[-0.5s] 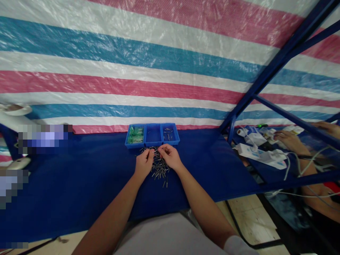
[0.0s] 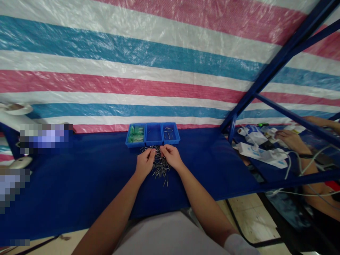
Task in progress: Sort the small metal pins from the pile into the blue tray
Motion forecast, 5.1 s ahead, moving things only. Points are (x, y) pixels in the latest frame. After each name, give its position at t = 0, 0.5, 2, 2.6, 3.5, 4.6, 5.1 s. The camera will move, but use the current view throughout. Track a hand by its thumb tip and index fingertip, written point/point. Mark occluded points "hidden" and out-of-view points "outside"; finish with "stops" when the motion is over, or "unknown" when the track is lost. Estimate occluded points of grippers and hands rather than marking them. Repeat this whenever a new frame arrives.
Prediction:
small metal pin: (160, 148) (171, 141) hidden hidden hidden hidden hidden
right hand: (160, 147)/(162, 155) (172, 138)/(169, 145) (159, 157)/(158, 157) (160, 156)/(159, 157) (159, 150)/(158, 150) stops

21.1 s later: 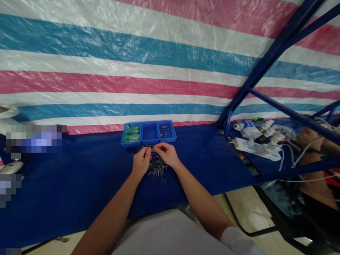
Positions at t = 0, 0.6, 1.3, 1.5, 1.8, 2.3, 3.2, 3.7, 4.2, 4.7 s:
left hand: (149, 148)/(151, 155) (150, 149)/(152, 153) (150, 149)/(152, 153) (151, 149)/(152, 153) (151, 149)/(153, 153) (153, 150)/(152, 150) (152, 149)/(151, 148) (151, 149)/(152, 152) stops

